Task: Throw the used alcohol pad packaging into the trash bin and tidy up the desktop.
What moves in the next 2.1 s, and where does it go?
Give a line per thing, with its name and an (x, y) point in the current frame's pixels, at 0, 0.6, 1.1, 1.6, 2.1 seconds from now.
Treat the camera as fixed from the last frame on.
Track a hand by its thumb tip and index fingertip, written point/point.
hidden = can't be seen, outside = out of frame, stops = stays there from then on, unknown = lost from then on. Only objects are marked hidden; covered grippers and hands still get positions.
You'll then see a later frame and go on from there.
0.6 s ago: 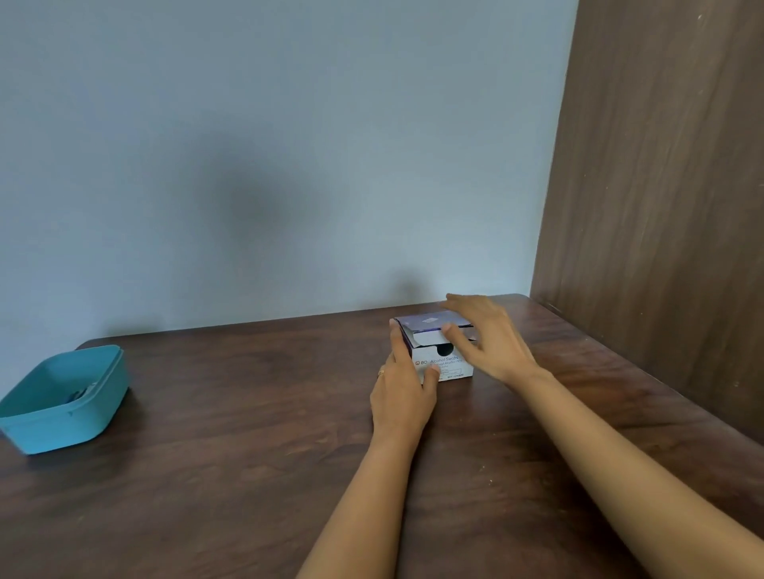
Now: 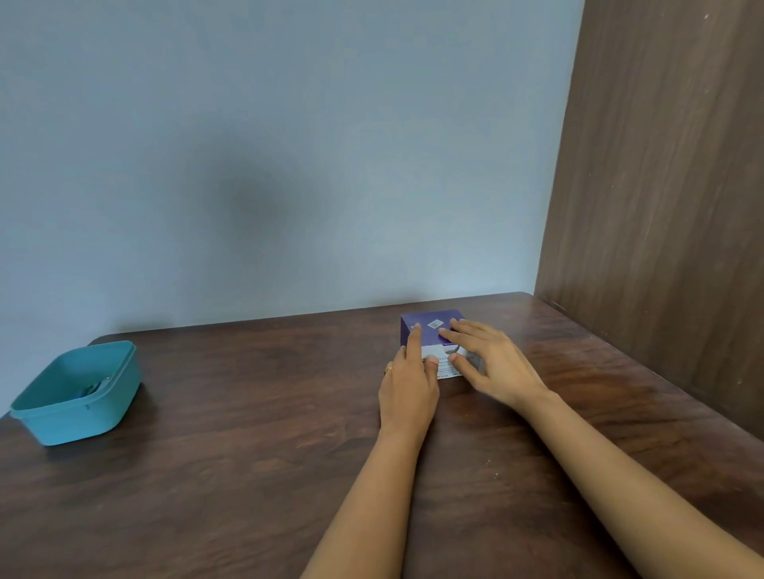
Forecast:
small teal plastic bin: (79, 393) (79, 393) (79, 393) (74, 387) (140, 373)
left hand: (431, 353)/(414, 321) (362, 368)/(313, 338) (138, 385)/outside (127, 386)/(23, 387) (179, 380)/(94, 369)
right hand: (451, 354)/(443, 328) (445, 358)/(451, 306) (408, 386)/(439, 324) (407, 380)/(436, 330) (411, 366)/(427, 328)

